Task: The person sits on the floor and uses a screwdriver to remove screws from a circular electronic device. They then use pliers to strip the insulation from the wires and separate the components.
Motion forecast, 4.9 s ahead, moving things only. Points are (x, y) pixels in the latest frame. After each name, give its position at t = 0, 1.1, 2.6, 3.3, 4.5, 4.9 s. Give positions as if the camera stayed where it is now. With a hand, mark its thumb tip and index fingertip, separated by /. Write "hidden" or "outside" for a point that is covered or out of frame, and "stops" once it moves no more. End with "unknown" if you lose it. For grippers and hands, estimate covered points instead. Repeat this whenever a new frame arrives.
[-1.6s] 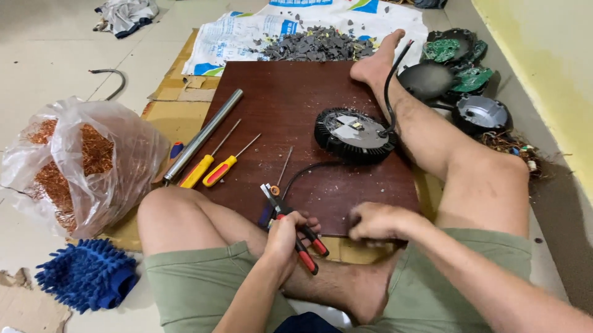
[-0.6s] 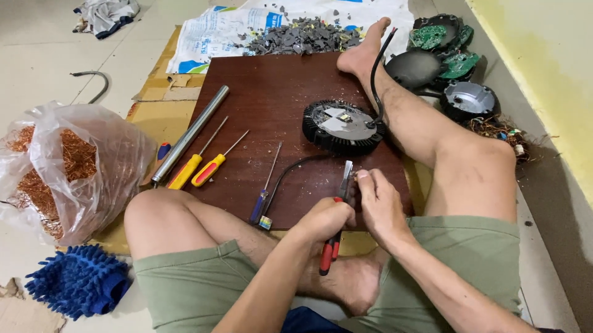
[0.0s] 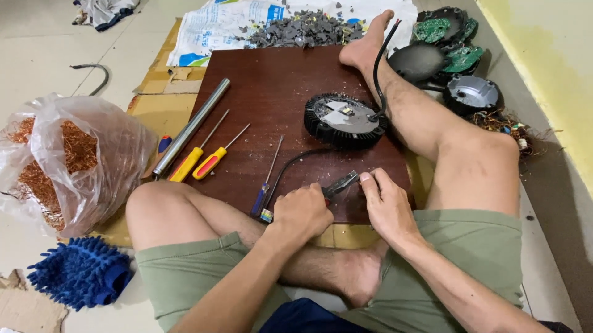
red and black pliers: (324, 195) (332, 220) (345, 190) (329, 199) (329, 182) (323, 184)
small copper wire coil: hidden (365, 182) (368, 164) (358, 194) (334, 152) (339, 153)
left hand: (316, 208)/(313, 199) (344, 238)/(341, 252) (340, 200)/(329, 193) (325, 209)/(322, 198) (335, 194)/(339, 196) (328, 195)/(325, 181)
right hand: (365, 175)/(363, 188) (372, 175)/(369, 192) (373, 171)/(370, 166) (356, 191)/(362, 192) (313, 247)/(328, 213) (344, 193)/(338, 186)

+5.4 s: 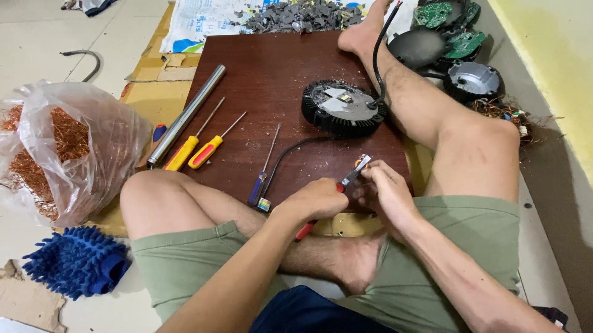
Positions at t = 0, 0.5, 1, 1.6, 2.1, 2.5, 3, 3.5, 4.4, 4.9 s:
red and black pliers: (336, 191) (321, 179) (312, 187) (318, 194) (291, 180) (318, 183) (314, 185) (316, 186) (319, 192) (315, 185)
small copper wire coil: (361, 162) (349, 179) (340, 189) (343, 192) (351, 185) (357, 173) stops
left hand: (343, 206)/(337, 204) (348, 176)/(338, 185) (340, 188)/(329, 194) (342, 196)/(336, 208) (308, 185)/(311, 194) (314, 196)/(313, 182) (307, 197)/(308, 186) (305, 198)/(306, 188) (311, 208)/(310, 197) (307, 189)/(309, 181)
right hand: (363, 173)/(360, 175) (350, 186)/(346, 187) (336, 194)/(332, 194) (345, 195)/(341, 202) (352, 188)/(350, 190) (357, 175)/(356, 175) (360, 169)/(354, 162) (359, 174)/(352, 167) (355, 175)/(351, 172) (363, 172)/(356, 171)

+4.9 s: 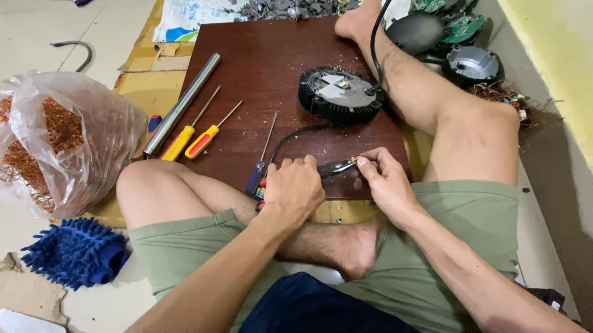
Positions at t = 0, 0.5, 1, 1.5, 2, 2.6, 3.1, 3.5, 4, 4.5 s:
red and black pliers: (313, 175) (321, 180) (323, 170) (313, 170) (319, 179) (319, 171) (291, 165) stops
small copper wire coil: (356, 160) (360, 158) (364, 159) (368, 159) (364, 168) (360, 167) (345, 175) (314, 160) (312, 163) (308, 169)
left hand: (306, 179)/(307, 170) (319, 195)/(323, 189) (315, 176)/(315, 174) (314, 182)/(311, 165) (317, 190)/(315, 174) (319, 186)/(313, 182) (275, 164)/(265, 156) (176, 146)/(168, 142) (167, 139)/(162, 144) (151, 127)/(135, 124)
right hand: (361, 161)/(355, 160) (361, 149)/(360, 178) (372, 149)/(374, 176) (372, 160)/(379, 171) (363, 167)/(374, 178) (358, 163)/(362, 177) (336, 184)/(335, 182) (318, 166)/(313, 153) (326, 172)/(324, 153) (314, 174)/(314, 168)

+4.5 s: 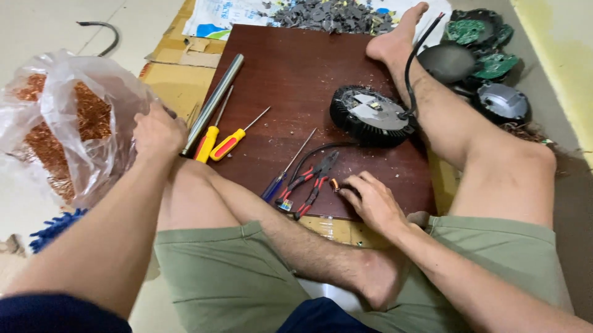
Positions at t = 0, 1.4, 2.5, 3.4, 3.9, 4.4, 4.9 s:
small copper wire coil: (335, 185) (361, 188) stops
blue and orange screwdriver: hidden (409, 144) (381, 151) (379, 154) (385, 155) (380, 155) (377, 160)
silver metal tube: (213, 105) (215, 103) (273, 150) (308, 223) stops
left hand: (179, 122)/(163, 116) (209, 132)/(194, 126) (294, 142)/(291, 157) (321, 204)/(319, 222) stops
right hand: (342, 192)/(341, 184) (391, 141)/(391, 145) (367, 169)/(377, 163) (364, 167)/(375, 159) (368, 170)/(380, 166) (363, 174)/(377, 167) (362, 179)/(378, 167)

